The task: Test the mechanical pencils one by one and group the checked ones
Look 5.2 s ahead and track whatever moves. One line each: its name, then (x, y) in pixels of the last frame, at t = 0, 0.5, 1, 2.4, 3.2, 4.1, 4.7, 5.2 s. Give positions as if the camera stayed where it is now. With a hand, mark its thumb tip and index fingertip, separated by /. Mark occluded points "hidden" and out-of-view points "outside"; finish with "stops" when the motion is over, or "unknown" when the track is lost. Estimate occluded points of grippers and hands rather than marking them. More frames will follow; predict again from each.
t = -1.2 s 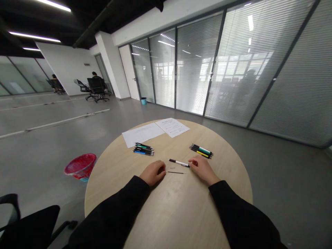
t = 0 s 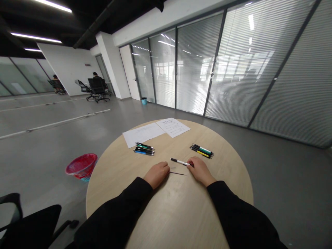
white pencil barrel with black grip: (181, 163) (181, 161) (184, 157) (182, 156) (176, 164) (177, 161) (179, 159) (179, 158)
thin dark refill tube: (177, 174) (177, 171) (168, 156) (164, 156) hidden hidden hidden hidden
left hand: (169, 170)/(168, 176) (168, 169)/(168, 174) (161, 160)/(162, 163) (155, 157)/(158, 157) (163, 162)/(165, 162) (165, 163)/(165, 159) (170, 170)/(174, 167) (173, 167)/(172, 170)
right hand: (189, 166)/(188, 166) (189, 165)/(189, 165) (191, 161)/(190, 163) (191, 160)/(190, 159) (185, 168)/(181, 167) (185, 166)/(182, 165) stops

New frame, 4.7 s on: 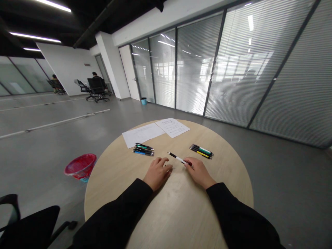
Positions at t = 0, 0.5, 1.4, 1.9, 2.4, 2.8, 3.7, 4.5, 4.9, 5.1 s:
left hand: (170, 171)/(173, 168) (173, 168)/(171, 171) (160, 159)/(161, 160) (162, 160)/(161, 159) (162, 160)/(161, 159) (163, 160)/(162, 160) (163, 160)/(162, 160) (166, 163)/(164, 155) (164, 161)/(162, 161) (164, 161)/(163, 163)

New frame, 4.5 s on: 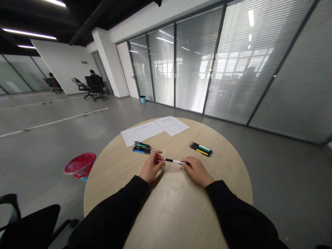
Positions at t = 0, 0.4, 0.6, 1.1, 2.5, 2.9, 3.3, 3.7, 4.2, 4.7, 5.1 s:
small metal cone tip: (164, 165) (164, 165) (164, 165) (164, 165) hidden (160, 159) (162, 160) stops
left hand: (165, 162)/(163, 154) (163, 160)/(162, 160) (163, 160)/(162, 161) (165, 161)/(164, 163) (166, 162)/(163, 166) (160, 158)/(157, 162) (163, 159)/(160, 164) (164, 161)/(161, 165) (165, 160)/(162, 166) (166, 163)/(164, 164) (163, 158)/(164, 160)

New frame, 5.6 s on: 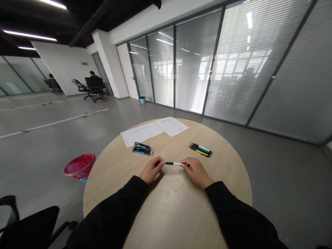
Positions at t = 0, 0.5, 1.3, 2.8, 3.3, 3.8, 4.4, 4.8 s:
right hand: (183, 166)/(180, 166) (183, 166)/(180, 166) (183, 166)/(181, 166) (182, 166)/(180, 166) (183, 166)/(181, 166) (183, 165)/(181, 165) (187, 160)/(186, 158) (188, 158)/(187, 158)

